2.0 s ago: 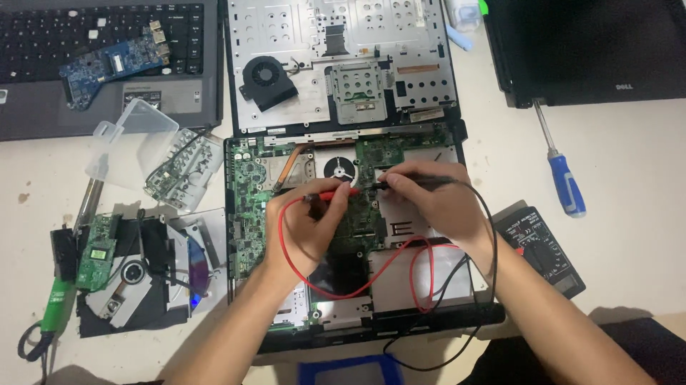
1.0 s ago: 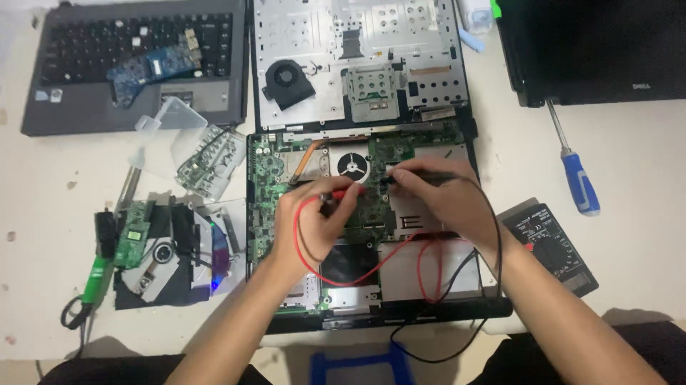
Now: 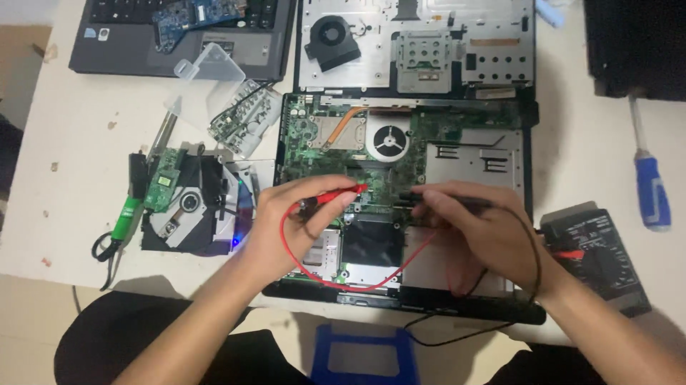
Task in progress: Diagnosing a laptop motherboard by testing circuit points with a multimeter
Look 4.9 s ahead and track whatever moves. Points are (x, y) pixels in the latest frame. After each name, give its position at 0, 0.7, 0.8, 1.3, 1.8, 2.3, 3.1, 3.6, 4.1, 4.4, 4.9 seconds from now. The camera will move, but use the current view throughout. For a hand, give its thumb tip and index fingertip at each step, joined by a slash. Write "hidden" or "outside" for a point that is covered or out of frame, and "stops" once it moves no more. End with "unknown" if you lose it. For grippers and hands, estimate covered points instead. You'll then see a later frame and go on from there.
red multimeter probe: (332, 196) (326, 203) (325, 202) (327, 201) (329, 202) (323, 202) (324, 202) (336, 197) (344, 207) (346, 201) (348, 197)
black multimeter probe: (447, 200) (420, 201) (417, 200) (428, 197) (420, 203) (421, 201) (418, 201) (417, 200) (417, 199) (412, 200) (419, 199)
left hand: (352, 197)/(358, 186) (343, 202)/(353, 186) (344, 201)/(353, 186) (343, 202)/(352, 185) (343, 203)/(354, 189) (339, 203)/(349, 188) (338, 200)/(351, 182) (337, 199)/(350, 182) (343, 211)/(362, 192) stops
right hand: (422, 199)/(408, 194) (402, 191)/(385, 186) (402, 191)/(385, 187) (405, 185)/(387, 186) (398, 193)/(384, 185) (401, 190)/(386, 177) (398, 190)/(384, 179) (396, 191)/(383, 178) (396, 192)/(383, 178) (386, 190)/(376, 172) (397, 183)/(388, 173)

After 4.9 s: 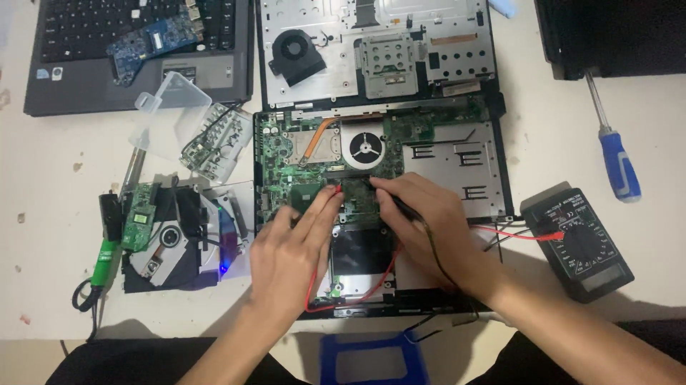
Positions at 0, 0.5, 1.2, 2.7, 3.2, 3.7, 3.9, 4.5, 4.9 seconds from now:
red multimeter probe: (330, 211) (323, 210) (322, 211) (326, 217) (327, 221) (329, 219) (324, 216) (317, 223) (308, 220)
left hand: (325, 223)/(341, 194) (322, 217)/(334, 196) (326, 214)/(334, 197) (328, 217)/(338, 198) (327, 220)/(339, 201) (328, 222)/(342, 198) (324, 222)/(336, 198) (330, 217)/(334, 195) (321, 212)/(323, 208)

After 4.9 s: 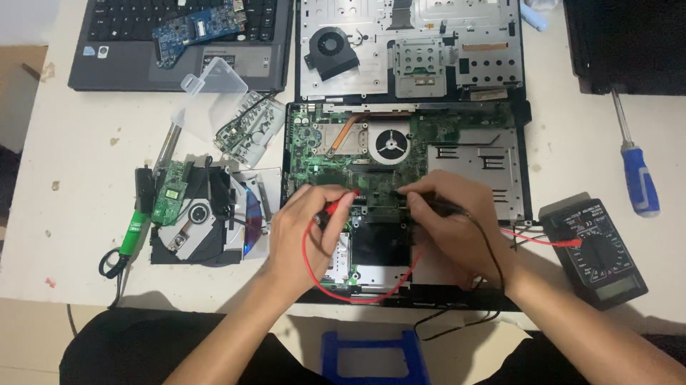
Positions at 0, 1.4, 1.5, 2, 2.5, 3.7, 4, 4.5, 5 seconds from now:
red multimeter probe: (334, 206) (325, 207) (325, 206) (322, 200) (323, 198) (319, 204) (325, 203) (316, 195) (321, 195)
black multimeter probe: (431, 200) (422, 206) (423, 205) (404, 187) (406, 189) (402, 189) (391, 197) (407, 185) (388, 189)
left hand: (349, 199)/(350, 197) (339, 196)/(340, 208) (337, 194)/(338, 206) (338, 190)/(338, 205) (339, 188)/(336, 205) (335, 189)/(333, 210) (344, 188)/(340, 207) (334, 183)/(336, 201) (335, 181)/(335, 202)
right hand: (412, 187)/(400, 185) (404, 196)/(393, 192) (403, 195)/(393, 191) (377, 180)/(380, 199) (378, 178)/(385, 199) (375, 175)/(383, 198) (367, 184)/(380, 197) (379, 172)/(381, 201) (363, 182)/(375, 203)

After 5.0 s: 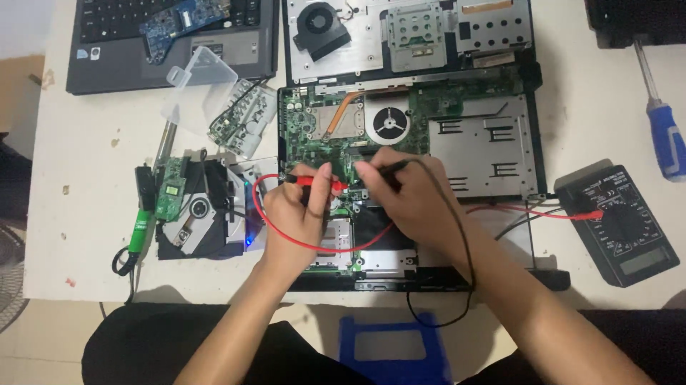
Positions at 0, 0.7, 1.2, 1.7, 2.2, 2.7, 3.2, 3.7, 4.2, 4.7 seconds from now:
red multimeter probe: (316, 182) (309, 185) (312, 187) (311, 187) (314, 186) (314, 185) (314, 189) (303, 185) (337, 204) (345, 200)
black multimeter probe: (385, 171) (392, 152) (390, 154) (392, 149) (390, 150) (390, 151) (388, 156) (393, 151) (407, 146) (395, 151)
left hand: (329, 166)/(333, 189) (327, 173)/(331, 192) (327, 174)/(331, 193) (325, 173)/(329, 192) (327, 173)/(330, 191) (327, 169)/(332, 193) (324, 172)/(332, 192) (318, 171)/(326, 175) (352, 196)/(357, 188) (353, 189)/(355, 180)
right hand: (358, 165)/(373, 187) (365, 140)/(376, 178) (366, 142)/(376, 178) (370, 133)/(371, 169) (368, 135)/(369, 169) (368, 136)/(369, 171) (369, 140)/(372, 176) (372, 134)/(370, 170) (385, 127)/(367, 134) (372, 135)/(360, 147)

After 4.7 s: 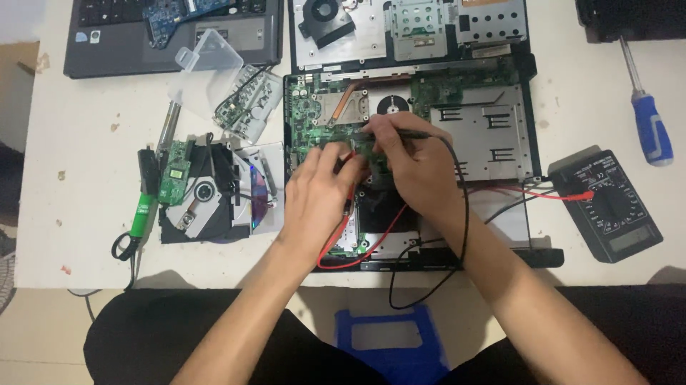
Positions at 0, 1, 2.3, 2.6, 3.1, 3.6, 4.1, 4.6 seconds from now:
red multimeter probe: (349, 184) (346, 184) (336, 189) (334, 191) (322, 177) (285, 174) (304, 197) (310, 220)
black multimeter probe: (401, 133) (398, 134) (399, 133) (400, 134) (402, 133) (391, 150) (416, 182) (413, 202)
left hand: (358, 173)/(360, 164) (363, 169)/(363, 167) (362, 173)/(361, 169) (356, 168)/(355, 169) (351, 156)/(351, 156) (324, 144)/(330, 148) (348, 171)/(354, 177) (352, 186)/(353, 178)
right hand: (380, 116)/(367, 129) (376, 115)/(365, 132) (379, 118)/(366, 126) (382, 115)/(366, 124) (381, 116)/(368, 128) (359, 142)/(349, 129) (376, 170)/(369, 159) (378, 191)/(367, 175)

